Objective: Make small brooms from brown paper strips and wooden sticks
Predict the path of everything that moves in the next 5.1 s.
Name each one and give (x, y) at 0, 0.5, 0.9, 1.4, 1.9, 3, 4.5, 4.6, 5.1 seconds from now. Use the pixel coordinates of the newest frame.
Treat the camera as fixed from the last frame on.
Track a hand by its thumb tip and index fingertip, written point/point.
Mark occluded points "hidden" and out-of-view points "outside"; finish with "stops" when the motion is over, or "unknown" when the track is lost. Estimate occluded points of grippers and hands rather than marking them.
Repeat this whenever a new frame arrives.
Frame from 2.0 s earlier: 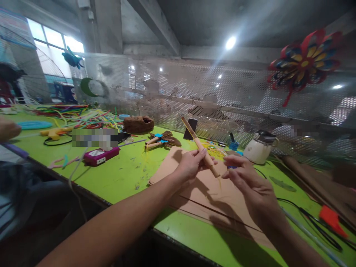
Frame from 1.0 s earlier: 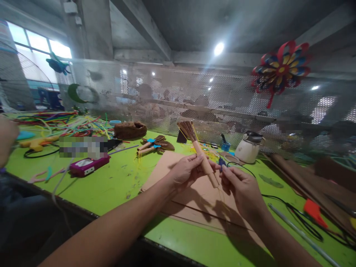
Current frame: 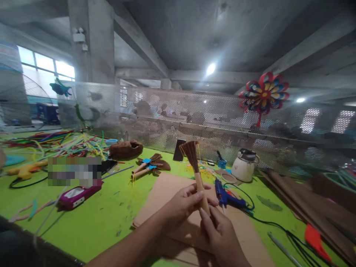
small brown paper broom with yellow string: (199, 180) (201, 190) (210, 205) (206, 203) (186, 178) (192, 178) (189, 177) (190, 177) (188, 174)
left hand: (204, 193)/(209, 191) (208, 197)/(210, 209) (218, 218)/(216, 228) (209, 210)/(214, 220) (191, 179)/(194, 183) (199, 187)/(205, 187) (196, 184)/(196, 182) stops
right hand: (200, 211)/(196, 216) (217, 193)/(219, 203) (224, 171)/(225, 177) (227, 165)/(227, 166) (205, 189)/(197, 193) (197, 201)/(199, 214) (201, 195)/(199, 194) (199, 198)/(197, 200) (230, 183)/(227, 185)

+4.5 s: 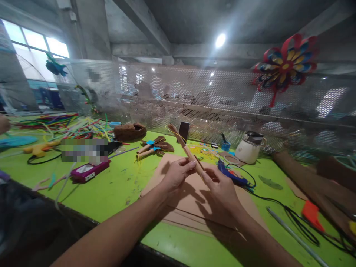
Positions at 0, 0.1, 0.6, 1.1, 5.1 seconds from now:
small brown paper broom with yellow string: (191, 156) (191, 157) (190, 154) (190, 157) (199, 163)
left hand: (198, 163)/(198, 162) (198, 163)/(198, 162) (197, 162)/(198, 162) (197, 163)/(198, 165) (202, 167)/(204, 172)
right hand: (202, 174)/(201, 173) (200, 176)/(198, 178) (232, 163)/(228, 166) (232, 180)/(226, 174) (234, 179)/(239, 195)

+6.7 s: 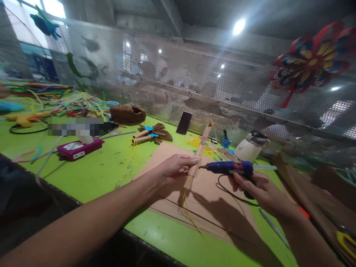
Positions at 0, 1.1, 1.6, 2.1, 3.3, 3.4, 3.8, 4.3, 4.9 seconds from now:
blue hot glue gun: (233, 170) (231, 173) (232, 172) (232, 173) (235, 166) (235, 166) (235, 166) (235, 171) (234, 177)
right hand: (235, 177)/(235, 190) (234, 181)/(235, 193) (234, 181)/(236, 193) (234, 183)/(236, 193) (236, 176)/(239, 186) (237, 176)/(239, 186) (237, 177)/(237, 185) (236, 181)/(238, 190) (236, 188)/(236, 195)

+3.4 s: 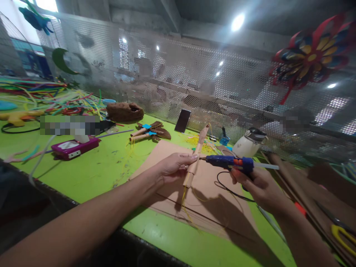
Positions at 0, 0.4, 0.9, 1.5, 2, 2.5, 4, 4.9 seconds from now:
small brown paper broom with yellow string: (196, 156) (196, 155) (195, 155) (194, 155) (192, 152) (194, 150) (194, 144) (195, 145)
blue hot glue gun: (233, 163) (233, 163) (233, 168) (232, 174) (236, 169) (242, 156) (216, 162) (216, 162)
left hand: (201, 159)/(202, 161) (200, 158)/(199, 161) (197, 158)/(199, 159) (198, 156)/(198, 157) (197, 156)/(193, 158) (199, 155)/(199, 157) (197, 153)/(199, 151) (199, 157)/(201, 155)
right hand: (235, 173)/(237, 183) (234, 174)/(235, 182) (234, 178)/(236, 187) (234, 185)/(234, 192) (237, 180)/(238, 188) (241, 164)/(240, 177) (193, 182)/(196, 172) (196, 184)/(199, 169)

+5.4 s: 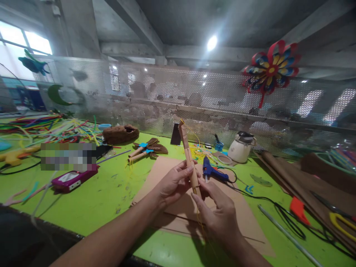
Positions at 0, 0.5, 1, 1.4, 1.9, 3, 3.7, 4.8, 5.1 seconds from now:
left hand: (193, 169)/(195, 164) (195, 171)/(196, 165) (195, 170)/(196, 168) (196, 172)/(198, 168) (196, 171)/(198, 166) (193, 170)/(193, 167) (197, 173)/(195, 172) (199, 172)/(199, 173) (195, 167)/(193, 168)
right hand: (197, 197)/(196, 181) (196, 198)/(197, 179) (197, 197)/(197, 178) (196, 199)/(203, 173) (201, 196)/(208, 173) (221, 179)/(222, 185) (212, 185)/(221, 201) (195, 193)/(192, 196) (198, 194)/(195, 198)

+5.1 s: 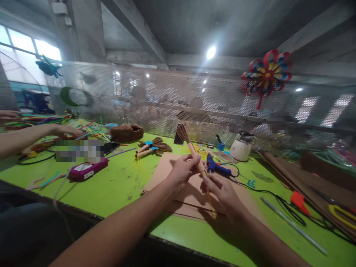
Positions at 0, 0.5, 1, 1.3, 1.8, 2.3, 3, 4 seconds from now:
small brown paper broom with yellow string: (195, 155) (191, 151) (189, 151) (183, 150) (190, 150) (219, 167) (211, 170) (181, 176)
left hand: (202, 156)/(199, 159) (199, 154)/(193, 157) (198, 155)/(191, 157) (191, 151)/(185, 155) (198, 156)/(193, 158) (212, 182)/(210, 180) (225, 177)/(223, 163) (204, 181)/(204, 179)
right hand: (205, 179)/(202, 184) (202, 183)/(203, 187) (208, 182)/(210, 188) (209, 194)/(211, 198) (214, 177)/(217, 186) (245, 158)/(236, 156) (218, 169)/(217, 176) (215, 169)/(214, 167)

